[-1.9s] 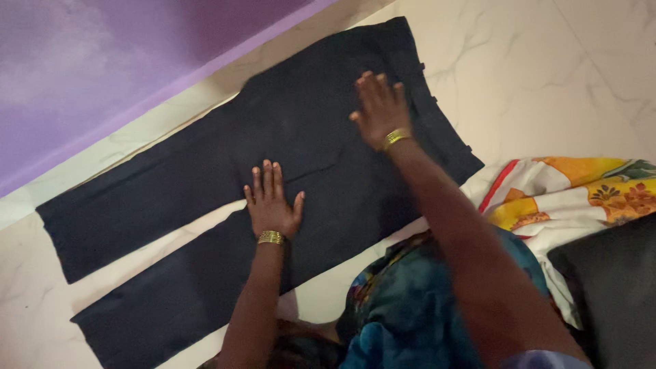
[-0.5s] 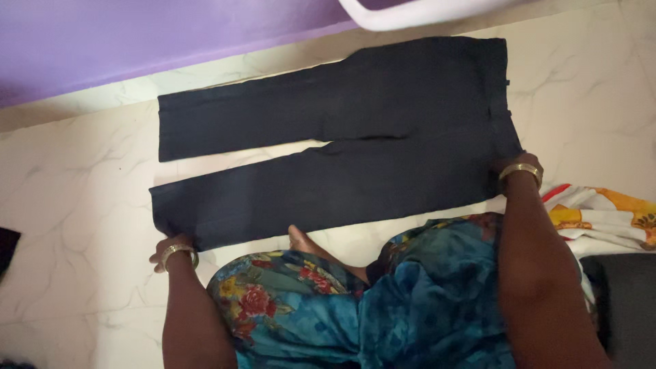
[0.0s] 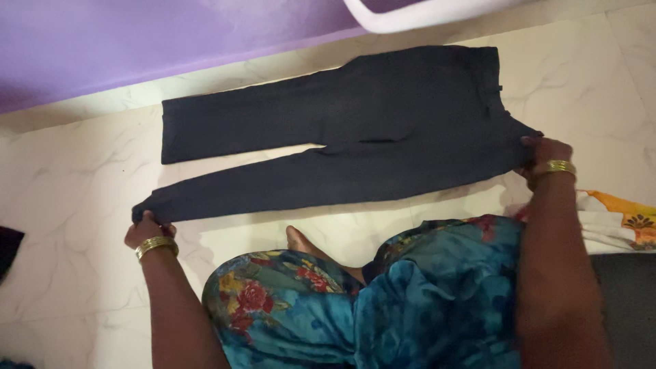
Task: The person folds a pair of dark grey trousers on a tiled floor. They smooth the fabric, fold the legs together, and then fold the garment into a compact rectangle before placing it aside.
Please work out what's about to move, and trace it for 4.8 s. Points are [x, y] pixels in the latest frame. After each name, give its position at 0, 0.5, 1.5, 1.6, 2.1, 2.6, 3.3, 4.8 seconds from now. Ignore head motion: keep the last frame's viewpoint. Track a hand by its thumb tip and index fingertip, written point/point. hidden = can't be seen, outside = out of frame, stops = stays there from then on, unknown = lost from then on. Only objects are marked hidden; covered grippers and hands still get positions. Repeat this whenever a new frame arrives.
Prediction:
dark grey trousers: [359, 150] [373, 176] [352, 135] [352, 140] [358, 157] [362, 159] [360, 163] [356, 159]
left hand: [146, 212]/[150, 219] [99, 265]/[99, 259] [255, 133]/[242, 116] [260, 138]/[245, 119] [261, 192]/[242, 168] [253, 158]/[248, 140] [219, 173]/[218, 164] [323, 173]/[308, 145]
right hand: [525, 140]/[528, 144] [560, 205]/[566, 174] [430, 134]/[452, 111] [412, 149]/[433, 123] [411, 158]/[426, 127] [461, 120]/[459, 99] [479, 117]/[480, 110] [423, 123]/[446, 99]

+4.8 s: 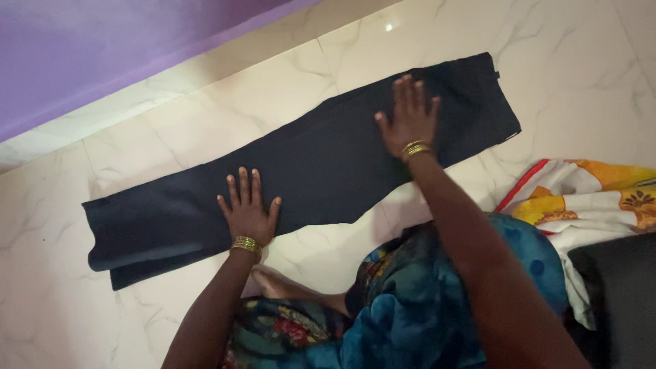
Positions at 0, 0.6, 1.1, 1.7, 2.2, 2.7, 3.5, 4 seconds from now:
dark grey trousers: [313, 172] [325, 169] [322, 166] [316, 169] [327, 168] stops
left hand: [278, 198]/[253, 170] [261, 191]/[224, 170] [95, 265]/[90, 273] [98, 266]/[92, 271] [253, 184]/[222, 163] [222, 210]/[180, 187] [330, 180]/[308, 148] [335, 184]/[310, 151]
right hand: [379, 115]/[400, 80] [416, 99]/[444, 69] [423, 94]/[451, 68] [422, 96]/[449, 68] [426, 98]/[456, 68] [427, 95]/[459, 65] [413, 100]/[443, 70] [467, 69]/[496, 38]

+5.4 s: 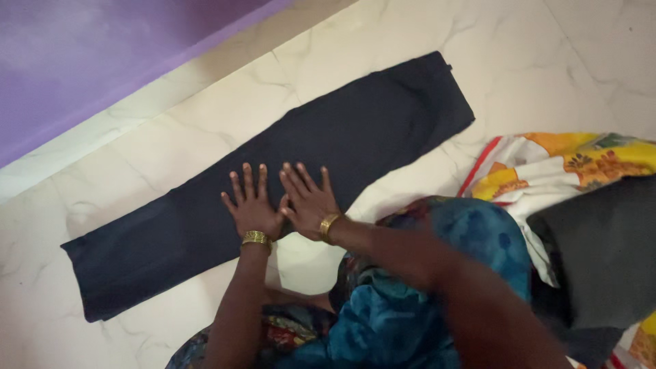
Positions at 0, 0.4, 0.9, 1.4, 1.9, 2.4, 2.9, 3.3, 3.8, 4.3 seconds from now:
dark grey trousers: [287, 174] [287, 174] [287, 174] [287, 174] [278, 190] [273, 202] [228, 226] [221, 228] [234, 230] [234, 230]
left hand: [287, 194]/[261, 164] [291, 197]/[263, 166] [290, 195]/[264, 166] [288, 196]/[262, 166] [283, 206]/[258, 176] [263, 222]/[247, 206] [215, 223]/[198, 217] [284, 214]/[260, 189] [299, 224]/[280, 193] [299, 224]/[281, 195]
right hand: [279, 205]/[279, 166] [390, 121]/[423, 105] [284, 181]/[285, 139] [369, 98]/[388, 70] [444, 121]/[475, 123] [424, 119]/[431, 116] [275, 267]/[260, 219] [300, 198]/[298, 166] [303, 184]/[312, 146] [302, 164]/[318, 130]

